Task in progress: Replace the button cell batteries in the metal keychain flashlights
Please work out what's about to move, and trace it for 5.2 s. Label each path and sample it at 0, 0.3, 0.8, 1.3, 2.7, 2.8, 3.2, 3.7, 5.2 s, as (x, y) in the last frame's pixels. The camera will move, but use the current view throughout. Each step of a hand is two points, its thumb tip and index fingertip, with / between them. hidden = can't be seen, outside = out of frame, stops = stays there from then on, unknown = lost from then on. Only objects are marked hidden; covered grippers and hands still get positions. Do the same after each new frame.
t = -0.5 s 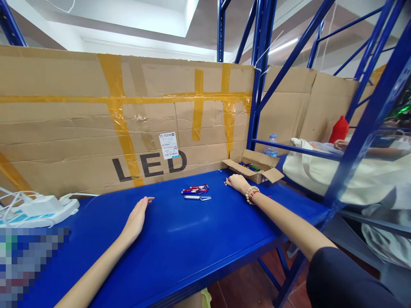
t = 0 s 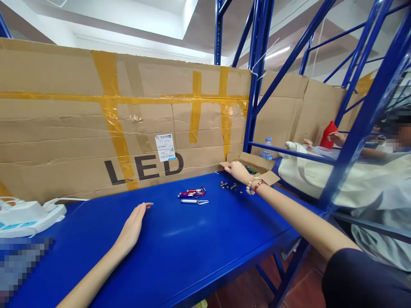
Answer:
left hand: (145, 203)/(153, 204) (151, 207)/(158, 208) (154, 209)/(159, 209) (152, 209)/(158, 209) (146, 208)/(154, 209) (145, 208)/(153, 209) (147, 209)/(155, 209) (147, 209)/(156, 211) (152, 212)/(160, 213)

